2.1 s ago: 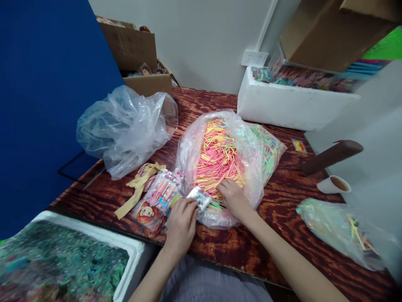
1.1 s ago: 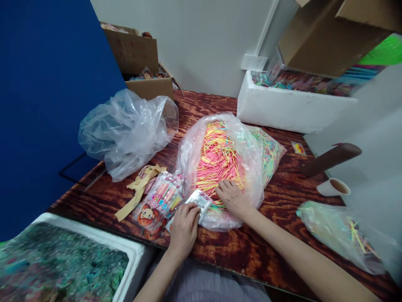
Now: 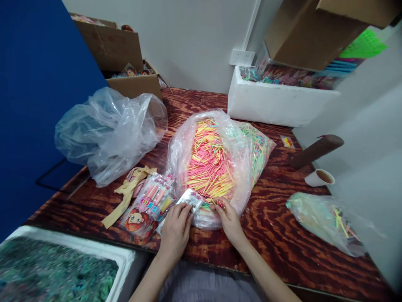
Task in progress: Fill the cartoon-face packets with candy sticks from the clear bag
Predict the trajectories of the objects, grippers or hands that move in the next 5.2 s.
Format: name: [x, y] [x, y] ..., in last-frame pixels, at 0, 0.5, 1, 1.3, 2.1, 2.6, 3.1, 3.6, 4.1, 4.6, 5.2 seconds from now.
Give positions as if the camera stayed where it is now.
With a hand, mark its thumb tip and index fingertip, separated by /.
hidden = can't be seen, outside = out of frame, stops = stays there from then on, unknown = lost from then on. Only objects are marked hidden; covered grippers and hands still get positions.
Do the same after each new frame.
cartoon-face packet: [188, 203] [188, 203] [191, 205] [190, 206] [182, 214] [186, 220] [185, 219] [190, 223] [187, 224] [181, 223] [146, 201]
bunch of pink and yellow candy sticks: [217, 203] [218, 203] [219, 204] [221, 195] [217, 201] [217, 203] [216, 205] [224, 190] [202, 205] [191, 217] hidden
left hand: [190, 216]/[193, 208] [223, 225]/[225, 201] [188, 206]/[185, 192] [185, 206]/[186, 204] [174, 201]/[175, 201] [184, 208]/[182, 210] [183, 209]/[186, 207] [194, 212]/[198, 212] [194, 212]/[200, 212] [186, 213]/[190, 210] [143, 196]/[145, 194]
right hand: [216, 206]/[213, 205] [214, 210]/[209, 206] [216, 206]/[211, 205] [219, 195]/[214, 192] [215, 202]/[209, 201] [212, 205]/[206, 202] [211, 206]/[205, 204] [224, 186]/[220, 186] [205, 200]/[200, 197] [199, 213]/[193, 209] [214, 199]/[209, 199]

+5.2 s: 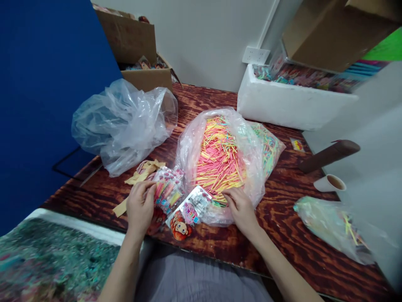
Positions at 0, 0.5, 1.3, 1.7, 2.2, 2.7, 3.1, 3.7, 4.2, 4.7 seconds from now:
cartoon-face packet: [189, 212] [189, 212] [189, 212] [189, 212] [189, 212] [198, 206] [197, 207] [189, 214] [196, 215] [197, 215]
bunch of pink and yellow candy sticks: hidden hidden [224, 163] [223, 190] [222, 196] [221, 203] [221, 203] [221, 203] [221, 204] [224, 185]
left hand: [155, 188]/[156, 186] [157, 189]/[155, 179] [174, 201]/[177, 191] [191, 203]/[195, 195] [227, 218]/[229, 196] [192, 206]/[191, 193] [191, 204]/[194, 201] [182, 197]/[182, 203] [188, 202]/[185, 208] [192, 204]/[191, 207]
right hand: [224, 195]/[219, 196] [208, 184]/[206, 184] [222, 167]/[222, 170] [223, 190]/[220, 188] [221, 203]/[216, 202] [222, 204]/[215, 205] [221, 204]/[215, 206] [221, 205]/[214, 206] [220, 205]/[214, 205] [224, 189]/[217, 186]

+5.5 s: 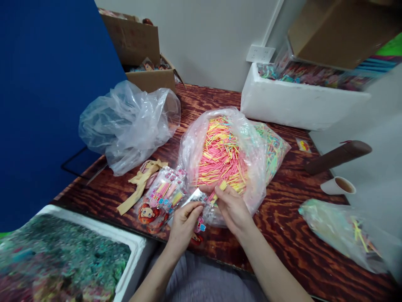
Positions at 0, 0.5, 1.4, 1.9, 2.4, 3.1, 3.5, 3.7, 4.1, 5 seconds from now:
cartoon-face packet: [197, 215] [195, 220] [161, 186] [163, 194] stops
cartoon-face packet: [193, 212] [193, 212] [193, 212] [193, 212] [193, 212] [193, 212] [193, 212] [193, 212] [193, 212] [201, 205]
bunch of pink and yellow candy sticks: [217, 193] [203, 213] hidden hidden hidden hidden hidden hidden hidden hidden
bunch of pink and yellow candy sticks: hidden hidden hidden hidden [222, 159] [225, 172] [227, 180] [227, 180] [232, 182] [228, 204]
left hand: [202, 207]/[205, 206] [199, 209]/[202, 205] [163, 184]/[160, 175] [168, 192]/[168, 184] [177, 195]/[179, 188] [212, 178]/[208, 165] [224, 177]/[224, 164] [221, 179]/[217, 162] [220, 185]/[218, 169] [195, 205]/[194, 192]
right hand: [215, 187]/[210, 189] [208, 205]/[202, 200] [218, 176]/[213, 175] [217, 170]/[214, 169] [225, 164]/[222, 167] [224, 179]/[224, 185] [224, 186]/[220, 188] [223, 185]/[221, 186] [230, 182]/[225, 183] [225, 203]/[220, 206]

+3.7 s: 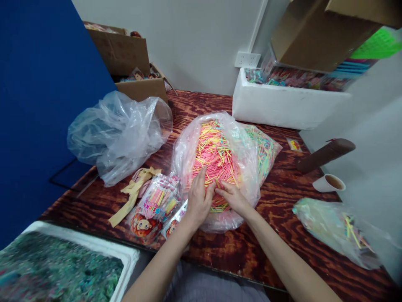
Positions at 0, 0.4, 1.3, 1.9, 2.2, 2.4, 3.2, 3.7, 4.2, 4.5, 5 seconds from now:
cartoon-face packet: [177, 221] [177, 221] [192, 212] [193, 214] [189, 220] [181, 223] [184, 228] [195, 226] [191, 225] [190, 226] [172, 224]
bunch of pink and yellow candy sticks: [219, 185] [224, 186] [221, 209] [221, 211] [220, 211] [220, 212] [219, 212] [219, 195] [200, 218] [197, 224] hidden
left hand: [213, 184]/[208, 167] [211, 191]/[209, 175] [189, 212]/[187, 199] [188, 211]/[190, 209] [186, 209]/[187, 214] [179, 205]/[177, 205] [186, 211]/[187, 214] [197, 217]/[202, 218] [196, 218]/[200, 215] [195, 217]/[199, 214] [181, 219]/[183, 216]
right hand: [216, 190]/[214, 191] [222, 187]/[217, 188] [218, 208]/[213, 212] [217, 210]/[212, 213] [217, 211]/[212, 214] [218, 211]/[212, 214] [217, 212]/[211, 214] [221, 187]/[217, 188] [207, 208]/[205, 195] [204, 218]/[198, 219] [210, 197]/[207, 199]

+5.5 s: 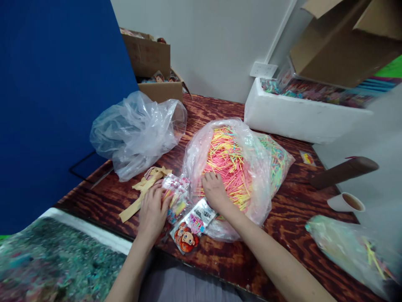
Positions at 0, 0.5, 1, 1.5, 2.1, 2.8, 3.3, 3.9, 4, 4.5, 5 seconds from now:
cartoon-face packet: [170, 193] [166, 206] stops
cartoon-face packet: [194, 225] [194, 225] [194, 225] [194, 225] [194, 225] [194, 225] [204, 214] [204, 219] [205, 214] [185, 219] [202, 228]
bunch of pink candy sticks: hidden hidden [234, 158] [240, 161] [235, 175] [230, 190] [233, 214] [232, 216] stops
left hand: [170, 195]/[167, 189] [165, 197]/[162, 182] [182, 208]/[184, 196] [200, 214]/[206, 204] [235, 236]/[238, 210] [199, 214]/[199, 199] [200, 212]/[198, 199] [196, 211]/[200, 199] [196, 209]/[198, 197] [187, 205]/[184, 210] [201, 215]/[195, 215]
right hand: [207, 185]/[204, 182] [220, 175]/[216, 177] [233, 162]/[235, 165] [237, 162]/[235, 165] [228, 220]/[224, 217] [228, 190]/[227, 195] [229, 214]/[224, 216] [228, 216]/[223, 218] stops

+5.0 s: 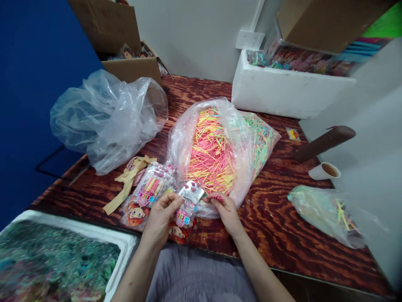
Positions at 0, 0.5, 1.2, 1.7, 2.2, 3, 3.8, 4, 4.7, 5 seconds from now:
cartoon-face packet: [185, 211] [177, 205] [185, 208] [193, 219] [191, 221] [190, 226] [183, 210] [181, 211] [150, 181] [150, 179]
bunch of pink candy sticks: [215, 198] [216, 198] [216, 198] [214, 182] [212, 187] [203, 192] [187, 213] [184, 217] hidden hidden
left hand: [183, 199]/[179, 200] [179, 193]/[178, 194] [186, 202]/[185, 209] [196, 204]/[199, 213] [197, 206]/[198, 219] [196, 207]/[201, 215] [185, 204]/[192, 200] [182, 204]/[190, 204] [151, 181]/[146, 171] [150, 179]/[141, 166]
right hand: [212, 198]/[208, 199] [212, 198]/[207, 199] [211, 199]/[207, 199] [217, 175]/[216, 174] [210, 181]/[207, 184] [198, 187]/[196, 191] [193, 208]/[186, 208] [189, 211]/[180, 212] [212, 165]/[208, 165] [209, 155]/[207, 158]

